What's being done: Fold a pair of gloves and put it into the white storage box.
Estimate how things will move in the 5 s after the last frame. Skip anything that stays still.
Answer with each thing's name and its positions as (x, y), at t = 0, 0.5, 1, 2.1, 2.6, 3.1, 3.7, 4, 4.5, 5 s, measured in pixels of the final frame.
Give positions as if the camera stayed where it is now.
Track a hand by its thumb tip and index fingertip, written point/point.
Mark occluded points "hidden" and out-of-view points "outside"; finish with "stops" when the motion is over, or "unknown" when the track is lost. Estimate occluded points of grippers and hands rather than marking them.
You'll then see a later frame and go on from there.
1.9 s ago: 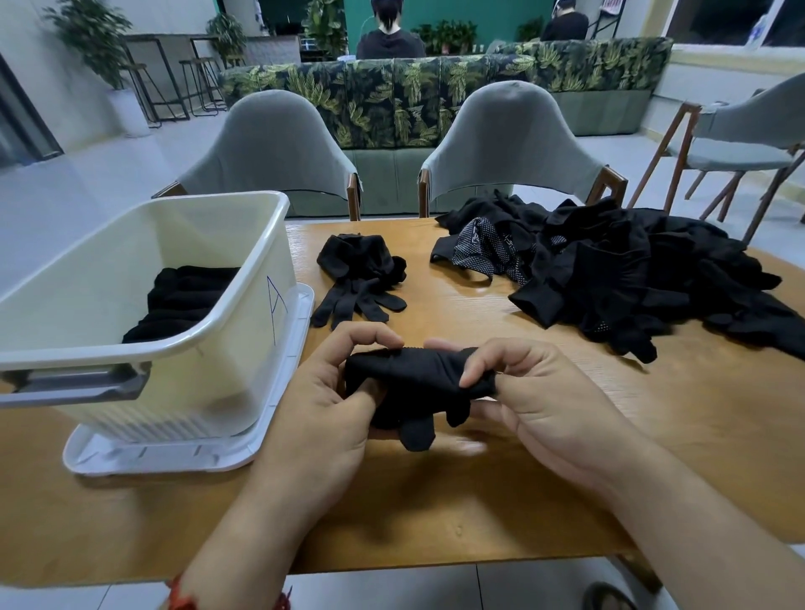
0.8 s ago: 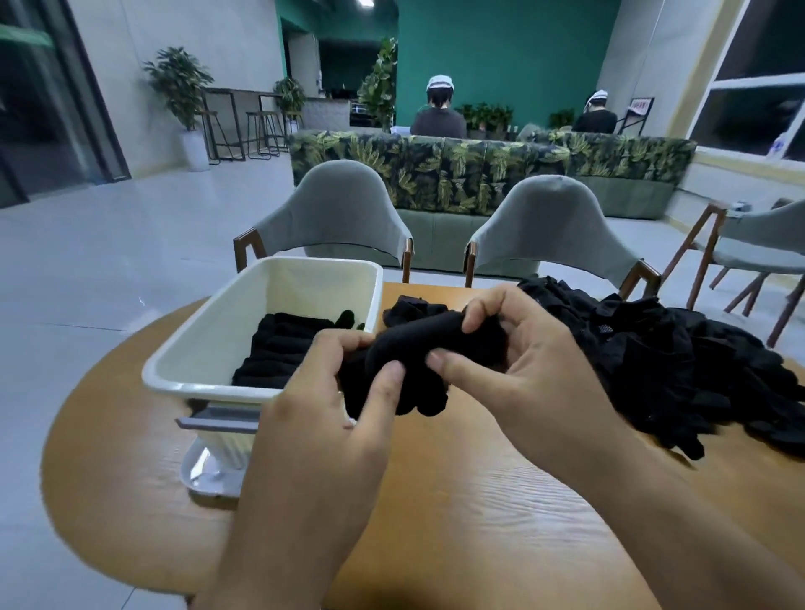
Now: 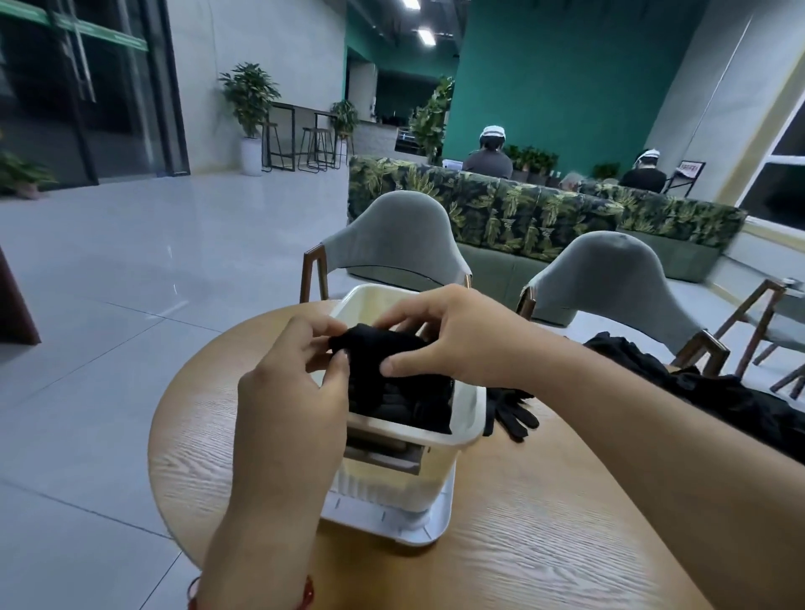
black knit glove: (500, 370) (500, 370) (500, 370) (500, 370) (500, 370) (557, 431) (601, 496) (613, 542) (584, 511) (610, 529)
black knit glove: (504, 367) (504, 367) (504, 367) (504, 367) (509, 371) (585, 425) (633, 489) (654, 485) (650, 526) (706, 473)
left hand: (345, 354)/(350, 332) (327, 390)/(353, 334) (328, 400)/(376, 358) (458, 402)/(504, 390) (532, 459)/(587, 450) (535, 475)/(533, 439) (563, 500)/(571, 498) (570, 504)/(581, 501) (544, 499)/(549, 491) (572, 517)/(565, 466)
right hand: (384, 366)/(372, 336) (391, 335)/(388, 326) (389, 329)/(365, 321) (542, 334)/(520, 334) (535, 391)/(520, 377) (623, 484)/(609, 467) (643, 500)/(627, 464) (667, 499)/(663, 478) (687, 531)/(655, 480) (714, 464)/(704, 453)

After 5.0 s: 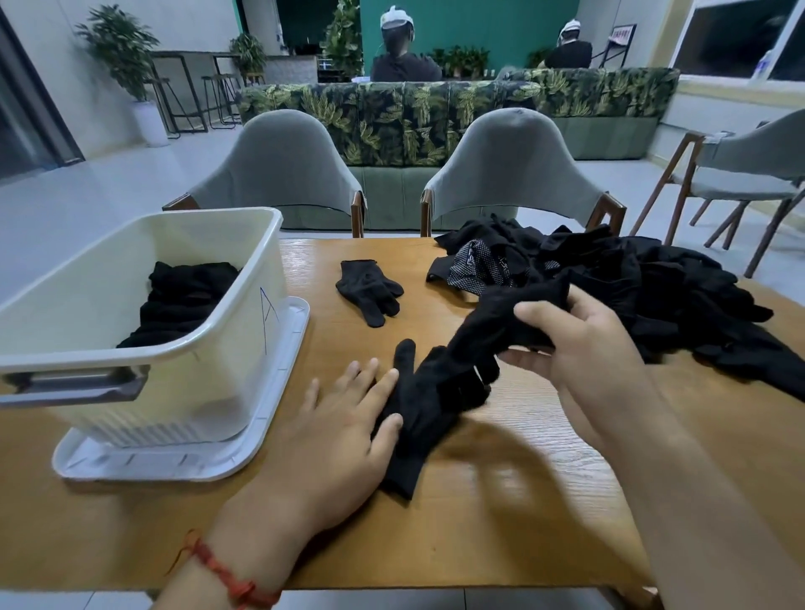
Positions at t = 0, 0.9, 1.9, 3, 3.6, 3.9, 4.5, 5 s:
black knit glove: (419, 409) (414, 453) (403, 452) (396, 415) (396, 415) (396, 415) (400, 401) (406, 397)
black knit glove: (503, 325) (403, 371) (403, 383) (396, 405) (396, 405) (396, 405) (401, 390) (406, 389)
left hand: (392, 407)/(396, 358) (399, 427)/(399, 406) (406, 436)/(403, 393) (415, 440)/(412, 405) (415, 435)/(409, 399) (419, 436)/(409, 401) (385, 435)/(387, 400) (390, 446)/(399, 414)
right hand: (518, 313)/(506, 304) (440, 412)/(394, 378) (431, 437)/(403, 405) (410, 413)/(391, 374) (427, 347)/(418, 318) (388, 376)/(367, 349) (439, 421)/(430, 410) (424, 442)/(417, 434)

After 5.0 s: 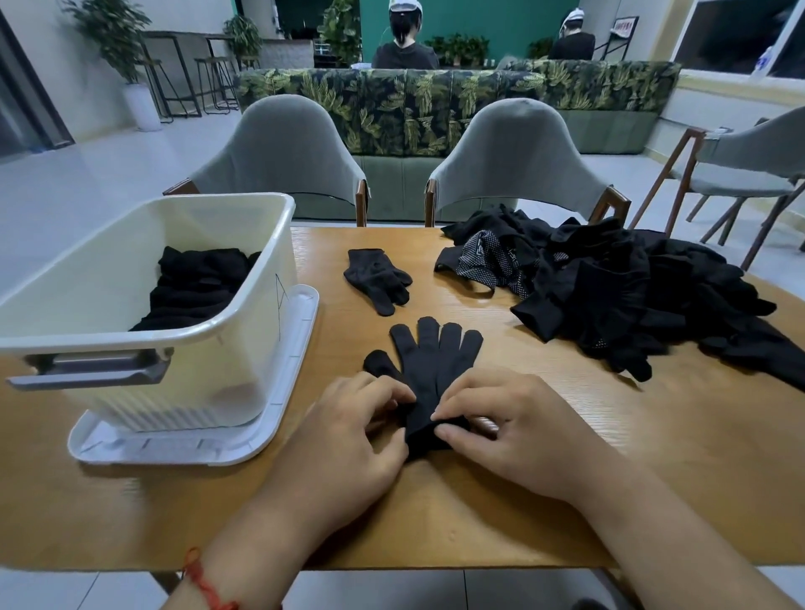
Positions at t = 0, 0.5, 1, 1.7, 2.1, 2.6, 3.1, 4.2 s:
left hand: (407, 432)/(417, 401) (412, 412)/(420, 413) (430, 425)/(415, 407) (430, 421)/(415, 406) (431, 420)/(415, 408) (434, 426)/(418, 405) (386, 399)/(425, 373) (424, 414)/(437, 393)
right hand: (441, 429)/(434, 420) (439, 402)/(425, 392) (431, 379)/(422, 344) (439, 331)/(430, 309) (435, 329)/(425, 310) (445, 324)/(436, 299) (437, 440)/(437, 425) (464, 419)/(452, 406)

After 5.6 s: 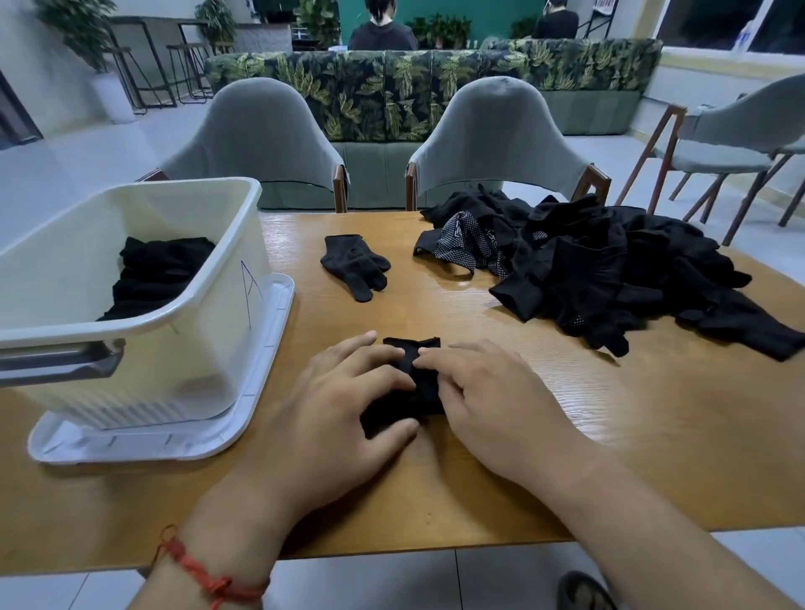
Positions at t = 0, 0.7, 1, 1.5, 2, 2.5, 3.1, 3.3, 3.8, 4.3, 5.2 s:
black knit glove: (405, 384) (414, 378) (419, 375) (419, 378) (419, 375) (393, 362) (395, 378) (383, 371) (189, 281) outside (139, 271)
black knit glove: (407, 379) (414, 378) (419, 375) (419, 378) (419, 375) (393, 362) (395, 378) (383, 371) (187, 281) outside (138, 271)
left hand: (415, 415)/(413, 387) (395, 353)/(402, 345) (351, 306)/(397, 336) (377, 356)/(404, 343) (371, 352)/(407, 357) (369, 371)/(384, 360) (321, 403)/(390, 373) (335, 369)/(357, 298) (175, 283)/(156, 291) outside outside
right hand: (443, 371)/(413, 354) (433, 376)/(431, 372) (439, 360)/(424, 349) (428, 364)/(419, 352) (424, 372)/(421, 344) (434, 376)/(420, 340) (461, 334)/(438, 349) (407, 370)/(431, 344) (250, 295)/(252, 246) (31, 233)/(13, 210) (147, 275)/(149, 256)

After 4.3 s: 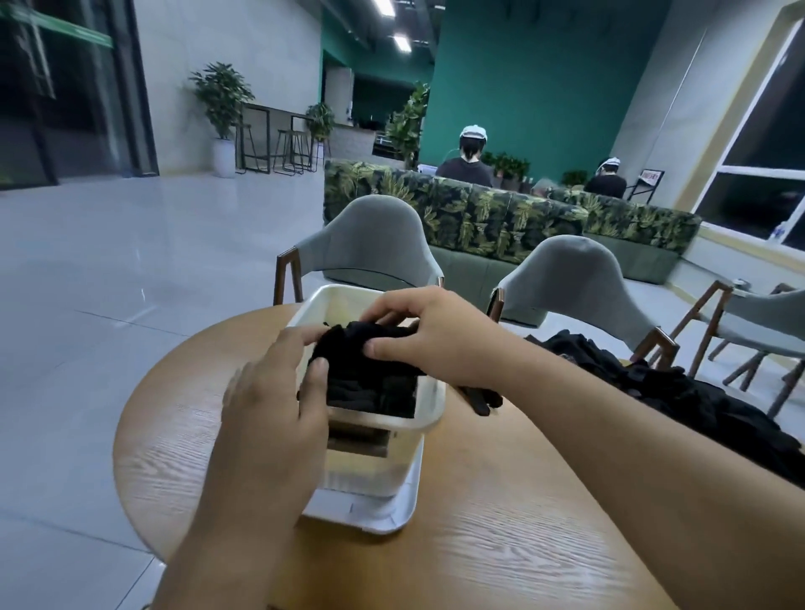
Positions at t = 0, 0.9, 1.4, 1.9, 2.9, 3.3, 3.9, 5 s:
black knit glove: (362, 352) (334, 353) (358, 355) stops
black knit glove: (362, 352) (334, 353) (358, 355) stops
black knit glove: (481, 397) (481, 397) (481, 397) (478, 374) (597, 480) (595, 503) (610, 516) (627, 523)
black knit glove: hidden hidden hidden hidden hidden (660, 437) (657, 434) (611, 442)
left hand: (321, 360)/(336, 333) (280, 390)/(323, 359) (339, 386)/(366, 366) (464, 411)/(503, 401) (550, 466)/(563, 467) (537, 464)/(526, 491) (518, 502)/(554, 502) (571, 527)/(554, 470)
right hand: (367, 346)/(361, 329) (336, 357)/(337, 340) (442, 307)/(417, 307) (483, 409)/(476, 391) (626, 447)/(620, 420) (620, 470)/(622, 445) (673, 448)/(686, 440) (674, 433)/(652, 417)

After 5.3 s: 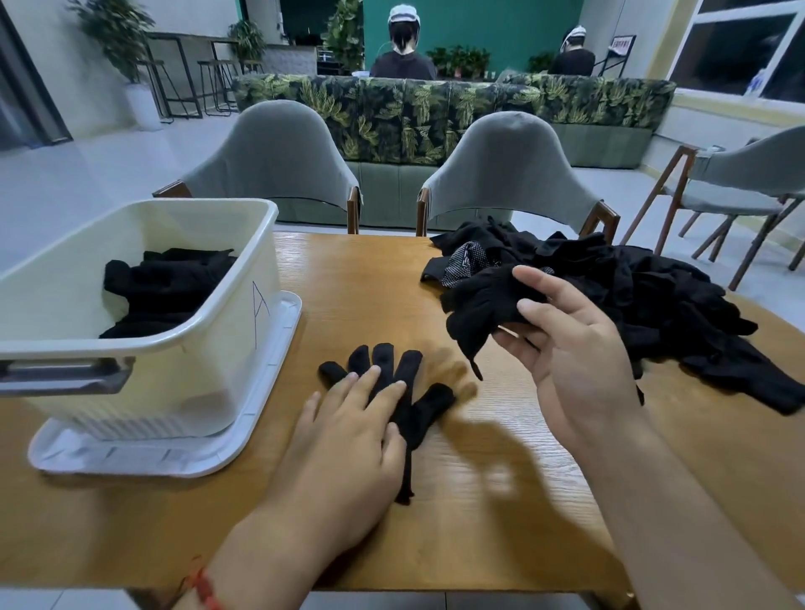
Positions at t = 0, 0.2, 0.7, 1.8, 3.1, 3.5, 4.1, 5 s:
black knit glove: (488, 306) (485, 306) (405, 342) (391, 377) (390, 394) (390, 412) (395, 421) (395, 421)
left hand: (393, 417)/(405, 368) (390, 419)/(400, 375) (400, 422)/(376, 358) (421, 426)/(394, 357) (388, 424)/(367, 367) (372, 385)/(358, 355) (385, 377)/(403, 343) (341, 422)/(357, 381)
right hand: (526, 305)/(515, 275) (522, 307)/(520, 270) (440, 366)/(430, 296) (414, 403)/(391, 364) (402, 452)/(393, 424) (392, 412)/(381, 411) (407, 420)/(393, 409) (445, 407)/(433, 407)

